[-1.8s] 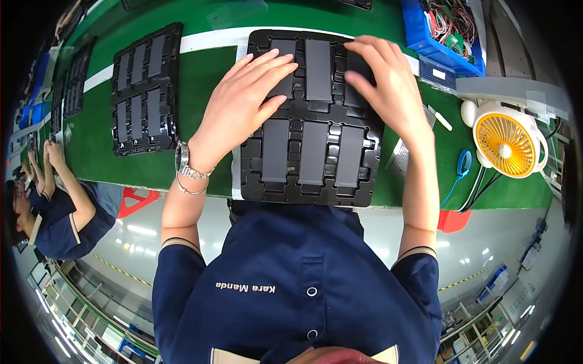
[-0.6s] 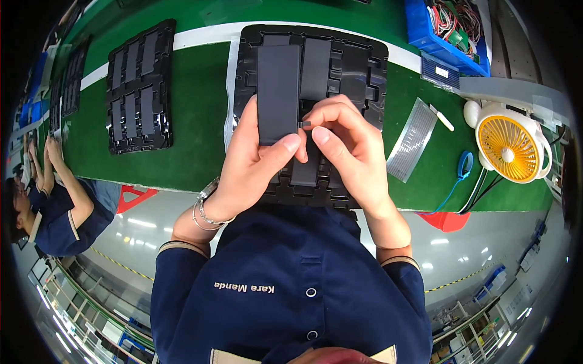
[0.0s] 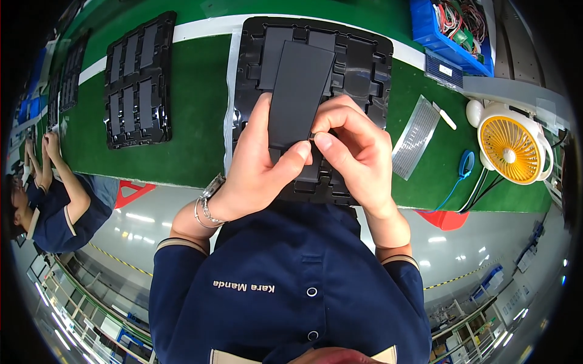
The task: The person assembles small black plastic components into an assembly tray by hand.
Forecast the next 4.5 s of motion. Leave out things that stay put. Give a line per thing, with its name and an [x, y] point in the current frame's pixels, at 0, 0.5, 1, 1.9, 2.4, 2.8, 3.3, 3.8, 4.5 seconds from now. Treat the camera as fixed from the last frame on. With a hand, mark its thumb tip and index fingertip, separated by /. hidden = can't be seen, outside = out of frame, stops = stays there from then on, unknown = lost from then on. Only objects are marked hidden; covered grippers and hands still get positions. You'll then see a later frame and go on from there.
flat black rectangular battery: [299, 96] [321, 115] [319, 130] [358, 70] stops
flat black rectangular battery: [266, 141] [266, 141] [266, 141] [267, 145] [257, 125] [275, 113] [285, 117] [311, 157] [266, 151]
left hand: [305, 145]/[300, 106] [311, 148]/[319, 136] [302, 126]/[316, 145] [264, 176]/[265, 139] [253, 150]/[261, 124] [286, 155]/[274, 110] [289, 154]/[274, 112] [293, 150]/[317, 190] [260, 176]/[244, 119]
right hand: [315, 138]/[315, 134] [339, 123]/[337, 103] [337, 106]/[339, 90] [380, 72]/[381, 52] [293, 156]/[293, 155] [303, 151]/[298, 151] [305, 151]/[303, 149] [326, 135]/[333, 139] [308, 180]/[302, 141]

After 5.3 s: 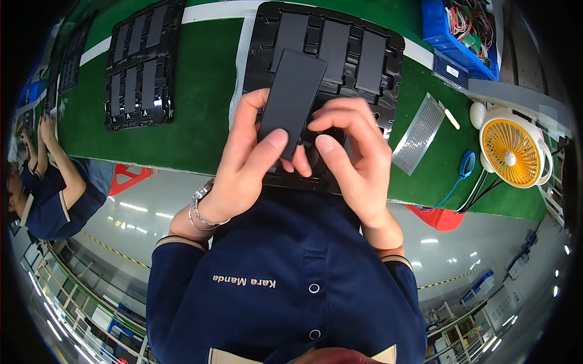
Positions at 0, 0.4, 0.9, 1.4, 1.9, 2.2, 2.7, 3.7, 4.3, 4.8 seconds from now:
flat black rectangular battery: [293, 104] [301, 97] [308, 103] [327, 153] [328, 134] [320, 138] [318, 133] stops
flat black rectangular battery: [355, 145] [355, 145] [355, 145] [355, 145] [355, 145] [355, 145] [356, 143] [302, 102] [312, 107] [335, 144]
left hand: [282, 131]/[288, 97] [304, 147]/[291, 92] [307, 149]/[299, 97] [311, 133]/[338, 183] [298, 172]/[303, 135] [261, 173]/[284, 136] [270, 162]/[293, 124] [309, 145]/[300, 90] [318, 150]/[313, 98] [325, 133]/[363, 158]
right hand: [317, 140]/[318, 131] [319, 137]/[316, 136] [316, 143]/[315, 140] [352, 115]/[359, 132] [364, 112]/[352, 85] [344, 119]/[335, 102] [356, 172]/[362, 144] [325, 136]/[320, 140] [340, 133]/[336, 130] [357, 112]/[358, 115]

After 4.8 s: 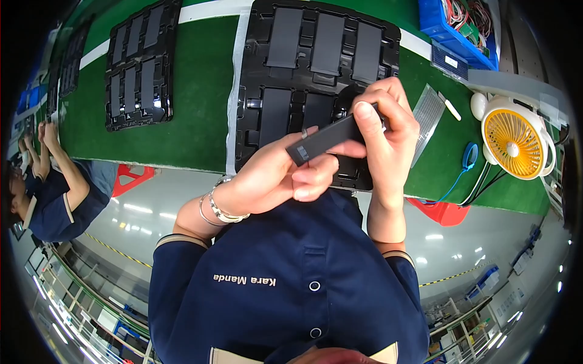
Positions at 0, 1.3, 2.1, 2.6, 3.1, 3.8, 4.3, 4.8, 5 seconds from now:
black plastic tray: [318, 91] [311, 88] [149, 59] [146, 62] stops
flat black rectangular battery: [367, 53] [372, 51] [167, 21] [158, 27] stops
flat black rectangular battery: [274, 120] [269, 128] [127, 89] [121, 95] [113, 93] stops
flat black rectangular battery: [316, 126] [321, 132] [144, 81] [135, 89] [127, 90] stops
flat black rectangular battery: [332, 136] [361, 141] [162, 77] [152, 84] [144, 85] stops
flat black rectangular battery: hidden hidden [284, 43] [284, 43] [283, 48] [264, 54] [277, 60] [286, 65] [292, 68]
left hand: [321, 125]/[361, 149] [247, 116]/[202, 58] [122, 80]/[114, 77] [116, 86]/[110, 84] [109, 86]/[100, 82] [251, 67]/[277, 45] [276, 78]/[284, 54] [303, 107]/[287, 54] [306, 111]/[287, 59]
right hand: [353, 103]/[354, 105] [391, 110]/[401, 91] [391, 102]/[389, 93] [386, 99]/[381, 94] [287, 57]/[283, 28] [301, 96]/[299, 68] [316, 83]/[317, 85] [316, 97]/[313, 100] [316, 103]/[316, 101]

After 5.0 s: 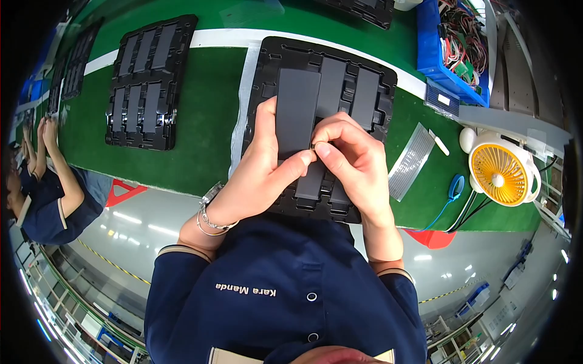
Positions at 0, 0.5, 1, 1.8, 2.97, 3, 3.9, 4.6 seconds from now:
flat black rectangular battery: [297, 114] [316, 134] [300, 128] [290, 79] stops
flat black rectangular battery: [330, 88] [330, 88] [330, 88] [304, 101] [301, 110] [301, 111] [335, 97] [331, 89]
left hand: [307, 156]/[292, 102] [302, 144]/[327, 127] [285, 132]/[329, 142] [276, 108]/[303, 96] [302, 149]/[294, 93] [304, 151]/[296, 95] [302, 134]/[303, 103] [296, 127]/[300, 101]
right hand: [317, 148]/[316, 146] [341, 125]/[343, 100] [336, 107]/[350, 92] [309, 143]/[312, 124] [317, 148]/[318, 143] [320, 149]/[319, 141] [363, 80]/[357, 58] [365, 118]/[369, 95]

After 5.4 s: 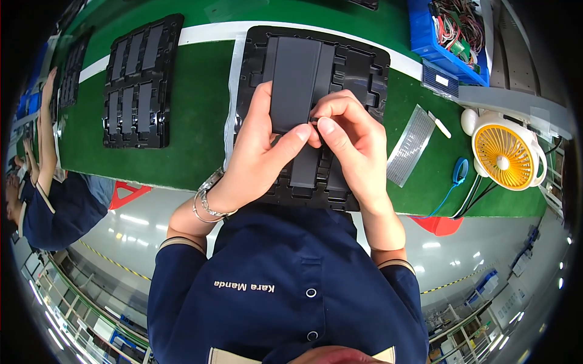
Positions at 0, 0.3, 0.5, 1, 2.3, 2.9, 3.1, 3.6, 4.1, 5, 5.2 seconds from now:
flat black rectangular battery: [294, 86] [296, 89] [307, 95] [329, 139] [356, 80] stops
flat black rectangular battery: [268, 155] [268, 155] [268, 155] [268, 155] [267, 153] [282, 113] [276, 107] [283, 105] [286, 109] [317, 149] [317, 149]
left hand: [305, 128]/[295, 87] [306, 131]/[296, 89] [304, 129]/[292, 90] [308, 134]/[341, 171] [233, 109]/[244, 88] [259, 137]/[282, 110] [271, 129]/[285, 102] [294, 147]/[287, 105] [294, 149]/[279, 105] [306, 146]/[344, 176] [305, 146]/[348, 176]
right hand: [319, 120]/[318, 121] [316, 125]/[314, 127] [315, 127]/[317, 125] [330, 106]/[341, 114] [272, 175]/[260, 137] [281, 164]/[296, 163] [313, 139]/[317, 127] [305, 141]/[302, 142] [304, 142]/[299, 142] [333, 114]/[340, 132] [332, 116]/[339, 134]

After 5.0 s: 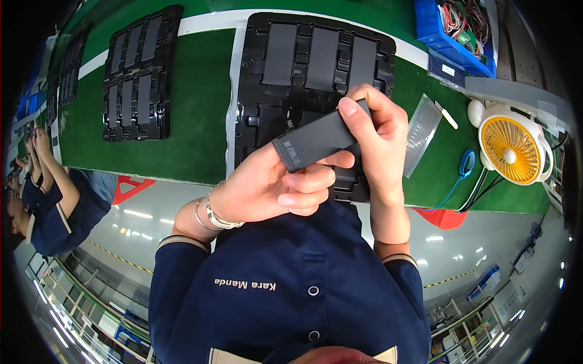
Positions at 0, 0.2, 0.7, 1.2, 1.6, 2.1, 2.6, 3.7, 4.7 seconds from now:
flat black rectangular battery: [322, 136] [322, 137] [289, 148] [273, 134] hidden hidden hidden hidden hidden
flat black rectangular battery: [309, 145] [309, 145] [309, 145] [315, 145] [288, 108] [292, 105] [297, 105] [309, 153] [314, 145]
flat black rectangular battery: [349, 148] [349, 148] [349, 148] [349, 148] [349, 148] [349, 148] [349, 148] [349, 148] [292, 122]
left hand: [311, 134]/[351, 165] [309, 134]/[355, 165] [268, 153]/[293, 133] [259, 158]/[259, 130] [272, 137]/[288, 110] [306, 149]/[300, 121] [304, 150]/[293, 117] [293, 169]/[304, 159] [300, 155]/[298, 113]
right hand: [339, 101]/[346, 120] [338, 102]/[345, 121] [334, 132]/[347, 101] [320, 159]/[330, 147] [297, 163]/[313, 150] [315, 146]/[311, 141] [310, 147]/[308, 143] [356, 160]/[364, 116] [330, 155]/[333, 143]

